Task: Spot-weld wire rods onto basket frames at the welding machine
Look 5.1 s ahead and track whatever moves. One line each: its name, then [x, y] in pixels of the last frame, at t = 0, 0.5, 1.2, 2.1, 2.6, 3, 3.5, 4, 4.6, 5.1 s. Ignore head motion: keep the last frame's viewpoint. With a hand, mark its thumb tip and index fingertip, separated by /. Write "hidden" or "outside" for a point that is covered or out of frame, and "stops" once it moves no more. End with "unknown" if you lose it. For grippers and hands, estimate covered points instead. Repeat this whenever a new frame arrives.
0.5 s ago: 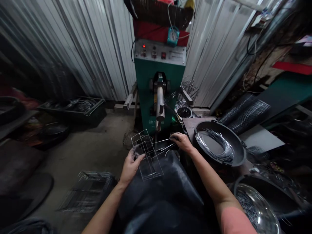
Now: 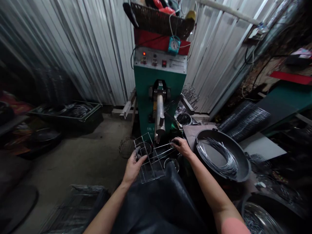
wire basket frame with curved rods: [152, 156] [155, 154] [157, 154] [156, 155] [155, 151] [154, 149] [155, 148] [154, 149] [156, 155] [145, 160]
left hand: [147, 154]/[141, 146] [151, 150]/[147, 143] [152, 148]/[149, 142] [152, 149]/[148, 143] [150, 148]/[146, 149] [150, 146]/[145, 146] [150, 143]/[145, 144] [150, 144]/[146, 144] [153, 149]/[148, 149] [133, 163]/[129, 160]
right hand: [170, 143]/[171, 144] [172, 139]/[173, 140] [172, 138]/[173, 139] [172, 139]/[173, 139] [166, 144]/[169, 144] [165, 141]/[168, 141] [164, 138]/[167, 138] [164, 138]/[168, 139] [167, 144]/[171, 143] [181, 142]/[180, 139]

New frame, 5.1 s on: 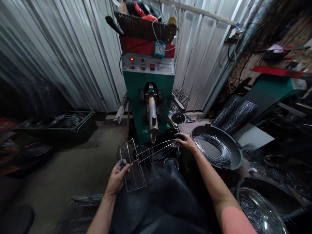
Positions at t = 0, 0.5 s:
wire basket frame with curved rods: [142, 161] [138, 177]
left hand: [131, 164]/[127, 163] [107, 183]/[112, 179]
right hand: [175, 140]/[174, 137] [172, 143]/[168, 145]

